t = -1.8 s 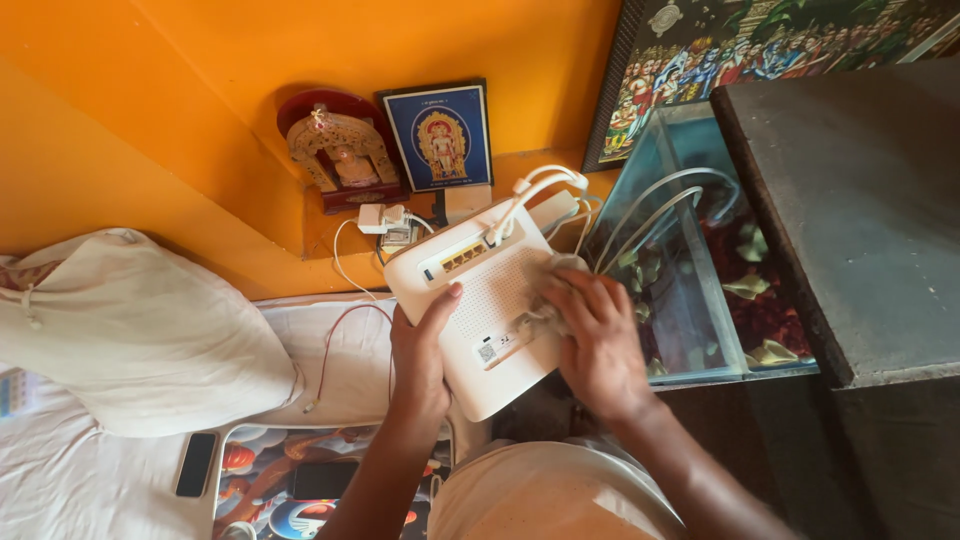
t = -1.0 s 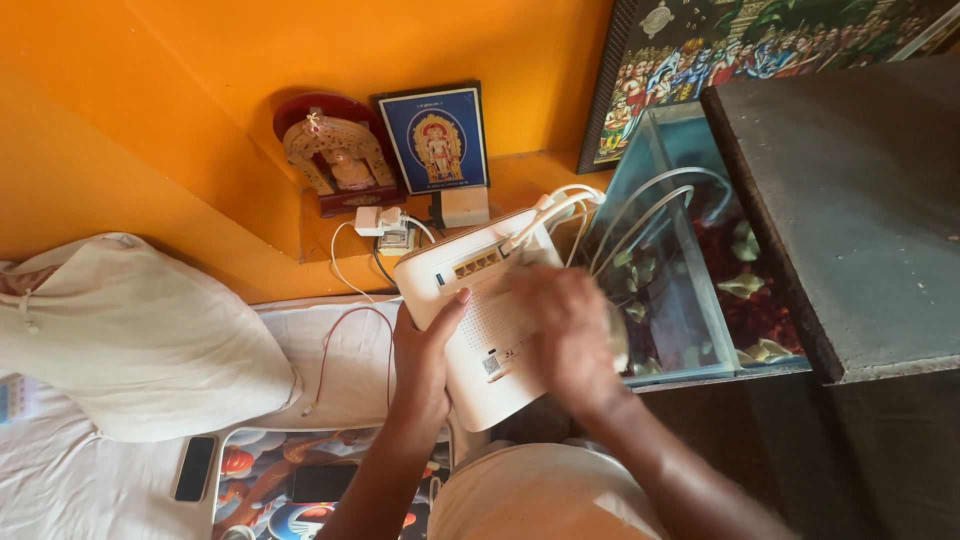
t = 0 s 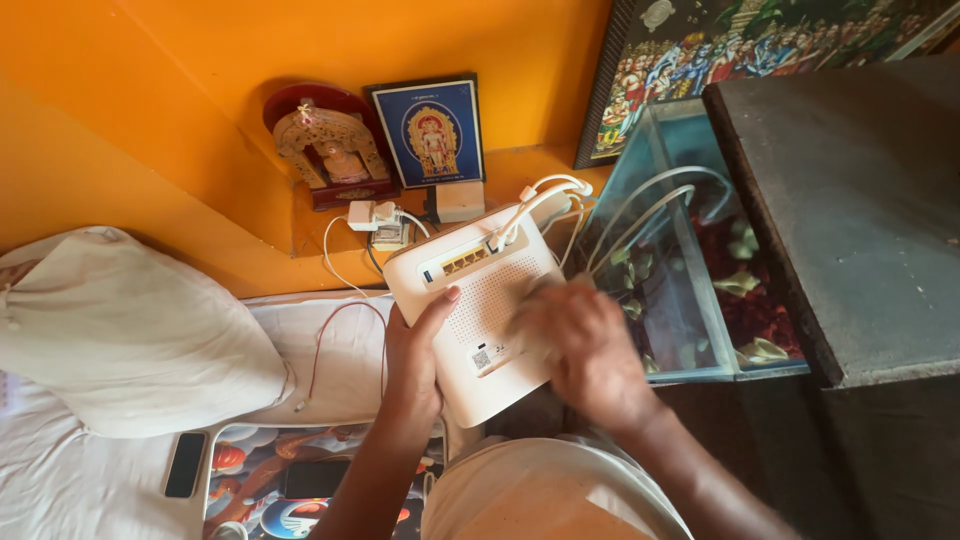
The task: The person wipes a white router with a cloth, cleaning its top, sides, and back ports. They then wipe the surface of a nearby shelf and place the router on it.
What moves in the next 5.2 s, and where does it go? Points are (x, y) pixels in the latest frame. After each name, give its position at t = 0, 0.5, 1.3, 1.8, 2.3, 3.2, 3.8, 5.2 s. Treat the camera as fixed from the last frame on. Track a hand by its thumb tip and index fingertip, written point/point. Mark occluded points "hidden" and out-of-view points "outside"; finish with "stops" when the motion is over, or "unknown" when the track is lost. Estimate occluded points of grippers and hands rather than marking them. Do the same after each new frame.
white router: (482, 312) (492, 303) (492, 303) (493, 289) (488, 302) (495, 291) (466, 288) (552, 141)
crumpled off-white cloth: (543, 309) (519, 358) (541, 329) (513, 354) (551, 278) (531, 325) (581, 310) (719, 177)
left hand: (451, 293)/(448, 275) (451, 288)/(447, 278) (463, 301)/(447, 274) (463, 297)/(440, 268) (458, 292)/(445, 270) (425, 272)/(459, 263) (428, 263)/(431, 249) (507, 183)/(527, 221)
right hand: (560, 351)/(516, 331) (517, 424)/(459, 400) (541, 375)/(498, 365) (521, 413)/(467, 367) (568, 320)/(551, 262) (526, 381)/(495, 343) (601, 311)/(590, 271) (674, 106)/(645, 74)

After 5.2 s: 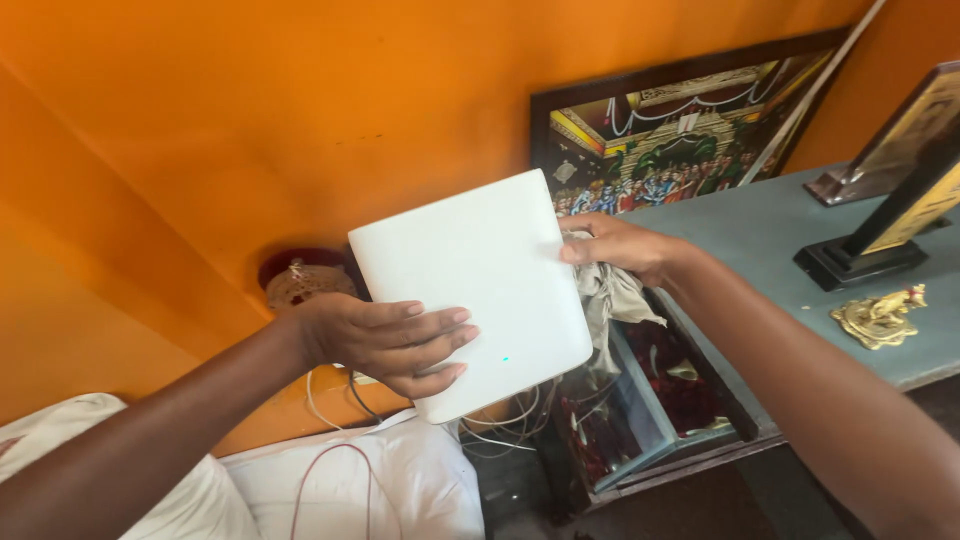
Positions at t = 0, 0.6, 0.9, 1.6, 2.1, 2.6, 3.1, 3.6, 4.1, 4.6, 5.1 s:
white router: (471, 293) (487, 296) (459, 226) (505, 217) (506, 233) (498, 238) (500, 236) (497, 238) (491, 241) (498, 243) (495, 249)
crumpled off-white cloth: (607, 300) (623, 328) (696, 189) (710, 304) (798, 340) (659, 230) (763, 393) (753, 240) (673, 235) (771, 404) (677, 213)
left hand: (436, 332)/(453, 360) (456, 320)/(441, 289) (476, 288)/(407, 242) (525, 284)/(456, 242) (527, 303)/(455, 261) (520, 312)/(443, 257) (521, 306)/(449, 260) (518, 308)/(442, 260) (513, 316)/(438, 272) (518, 318)/(444, 273) (515, 326)/(441, 280)
right hand: (557, 257)/(539, 232) (567, 274)/(556, 260) (670, 178)/(693, 149) (742, 342)/(695, 306) (883, 327)/(826, 307) (652, 248)/(640, 227) (768, 436)/(718, 397) (778, 214)/(771, 184) (682, 263)/(674, 235) (828, 449)/(788, 399) (699, 229)/(679, 200)

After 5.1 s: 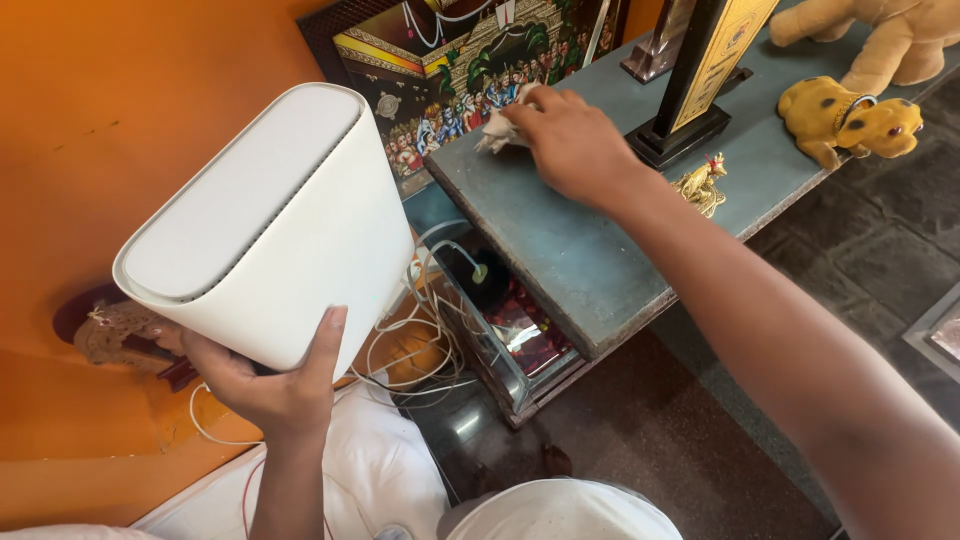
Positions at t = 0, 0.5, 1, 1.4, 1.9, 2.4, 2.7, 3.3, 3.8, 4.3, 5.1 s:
white router: (278, 237) (286, 233) (282, 231) (293, 233) (285, 229) (278, 230) (276, 231) (249, 229) (281, 218) (251, 218) (265, 216)
crumpled off-white cloth: (507, 125) (557, 192) (639, 273) (513, 138) (576, 228) (653, 301) (536, 117) (641, 332) (451, 145) (595, 299) (593, 189)
left hand: (335, 317)/(215, 297) (342, 316)/(213, 290) (338, 316)/(211, 296) (348, 318)/(226, 295) (340, 315)/(213, 295) (337, 313)/(210, 297) (333, 318)/(209, 299) (313, 310)/(190, 289) (340, 300)/(217, 274) (314, 299)/(183, 282) (331, 302)/(208, 271)
right hand: (532, 138)/(505, 107) (587, 224)/(556, 204) (677, 297)/(643, 254) (540, 158)/(514, 132) (618, 262)/(578, 236) (723, 327)/(659, 290) (543, 142)/(533, 119) (707, 369)/(637, 323) (479, 160)/(436, 143) (667, 339)/(584, 328) (602, 228)/(580, 200)

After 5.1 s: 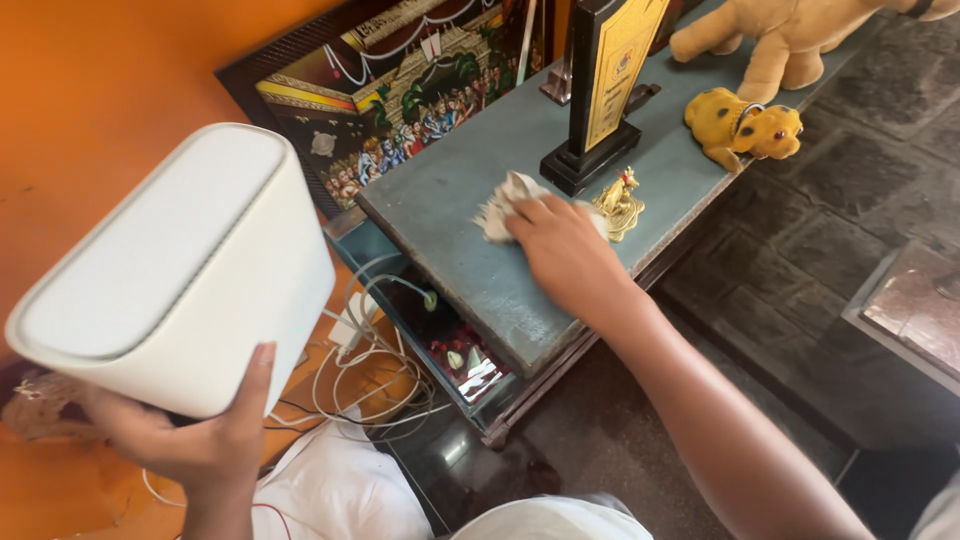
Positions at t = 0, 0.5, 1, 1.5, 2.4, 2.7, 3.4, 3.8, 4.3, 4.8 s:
white router: (185, 274) (188, 222) (290, 91) (349, 65) (447, 104) (453, 96) (479, 52) stops
crumpled off-white cloth: (518, 207) (690, 450) (655, 429) (657, 425) (516, 196) (514, 180) (577, 361) (717, 333) (757, 315) (785, 281)
left hand: (265, 351)/(125, 339) (256, 314)/(116, 295) (322, 159)/(227, 126) (369, 126)/(294, 86) (447, 175)/(378, 112) (454, 168)/(378, 111) (370, 261)/(267, 219) (599, 276)/(557, 240) (617, 210)/(587, 206) (596, 228)/(550, 212)
right hand: (530, 242)/(507, 218) (729, 465)/(691, 437) (690, 435)/(665, 415) (679, 430)/(666, 422) (516, 140)/(563, 74) (516, 123)/(531, 74) (614, 290)/(599, 288) (790, 278)/(756, 294) (801, 256)/(786, 269) (805, 220)/(795, 234)

